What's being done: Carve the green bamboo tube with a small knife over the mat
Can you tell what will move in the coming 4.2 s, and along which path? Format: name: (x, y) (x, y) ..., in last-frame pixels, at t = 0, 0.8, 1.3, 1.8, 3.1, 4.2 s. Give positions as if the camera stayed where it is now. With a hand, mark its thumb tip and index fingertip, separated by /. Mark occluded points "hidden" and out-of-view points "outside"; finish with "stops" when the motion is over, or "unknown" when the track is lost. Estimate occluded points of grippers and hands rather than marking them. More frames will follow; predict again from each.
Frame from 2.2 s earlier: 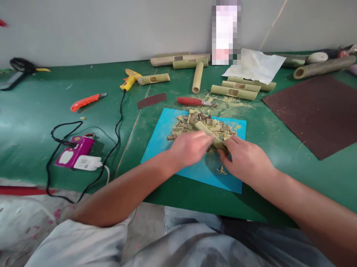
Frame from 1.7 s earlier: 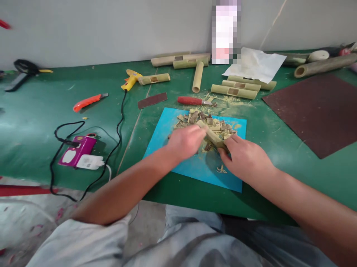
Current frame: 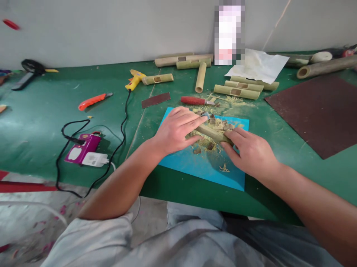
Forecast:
green bamboo tube: (211, 133) (194, 102) (186, 90) (181, 86) (186, 93) (215, 132)
blue mat: (201, 149) (201, 145) (198, 136) (196, 125) (209, 141) (204, 135)
small dark grey scraping piece: (205, 115) (182, 95) (168, 87) (164, 84) (171, 88) hidden
left hand: (203, 136)/(208, 120) (182, 112)/(183, 97) (172, 105)/(169, 88) (170, 102)/(166, 86) (176, 104)/(174, 91) (206, 134)/(210, 124)
right hand: (224, 142)/(224, 140) (212, 177)/(216, 173) (221, 154)/(222, 158) (229, 132)/(226, 131) (222, 174)/(212, 161) (226, 138)/(226, 131)

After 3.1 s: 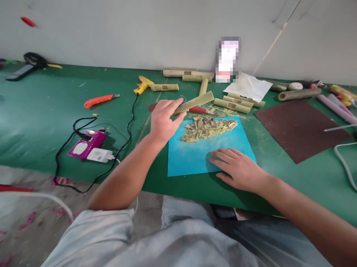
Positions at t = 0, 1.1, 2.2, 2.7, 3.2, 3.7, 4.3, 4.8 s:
green bamboo tube: (193, 103) (214, 137) (215, 143) stops
small dark grey scraping piece: (182, 99) hidden (204, 128) hidden hidden hidden hidden hidden
left hand: (184, 112)/(184, 101) (206, 139)/(210, 130) (201, 130)/(205, 125) (207, 136)/(207, 134) (209, 138)/(209, 137) (210, 139)/(210, 139) (206, 133)/(206, 132) (207, 134)/(208, 133)
right hand: (218, 173)/(211, 162) (222, 143)/(223, 137) (222, 151)/(225, 152) (221, 151)/(225, 152) (220, 152)/(224, 152) (220, 152)/(225, 153) (220, 151)/(227, 152) (222, 152)/(227, 151)

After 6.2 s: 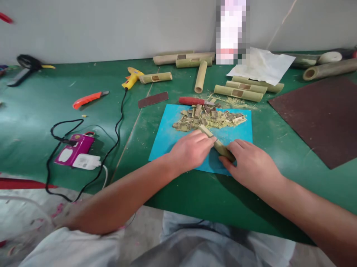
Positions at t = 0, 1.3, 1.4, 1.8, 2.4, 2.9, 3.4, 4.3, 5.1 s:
green bamboo tube: (217, 144) (214, 145) (215, 145) (214, 143) (213, 143) (214, 145) (212, 145) (211, 147) (211, 148)
left hand: (209, 140)/(212, 137) (202, 136)/(205, 131) (202, 135)/(204, 131) (202, 132)/(204, 129) (207, 142)/(210, 137) (200, 139)/(204, 131) (206, 145)/(211, 140) (205, 147)/(210, 140) (203, 146)/(206, 139)
right hand: (223, 155)/(230, 158) (223, 157)/(227, 158) (223, 157)/(227, 157) (218, 153)/(223, 154) (218, 154)/(223, 154) (221, 157)/(224, 158) (219, 158)/(221, 154) (218, 160)/(221, 158) (218, 160)/(220, 158)

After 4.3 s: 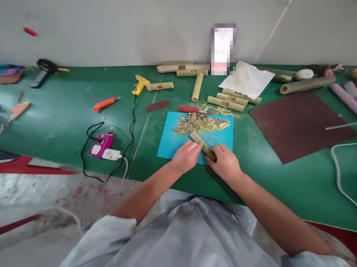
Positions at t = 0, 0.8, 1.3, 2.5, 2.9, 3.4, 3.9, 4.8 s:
left hand: (197, 147)/(202, 141) (196, 146)/(200, 140) (196, 147)/(200, 141) (195, 144)/(198, 138) (196, 146)/(199, 139) (195, 145)/(198, 139) (194, 145)/(197, 140) (192, 144)/(195, 137)

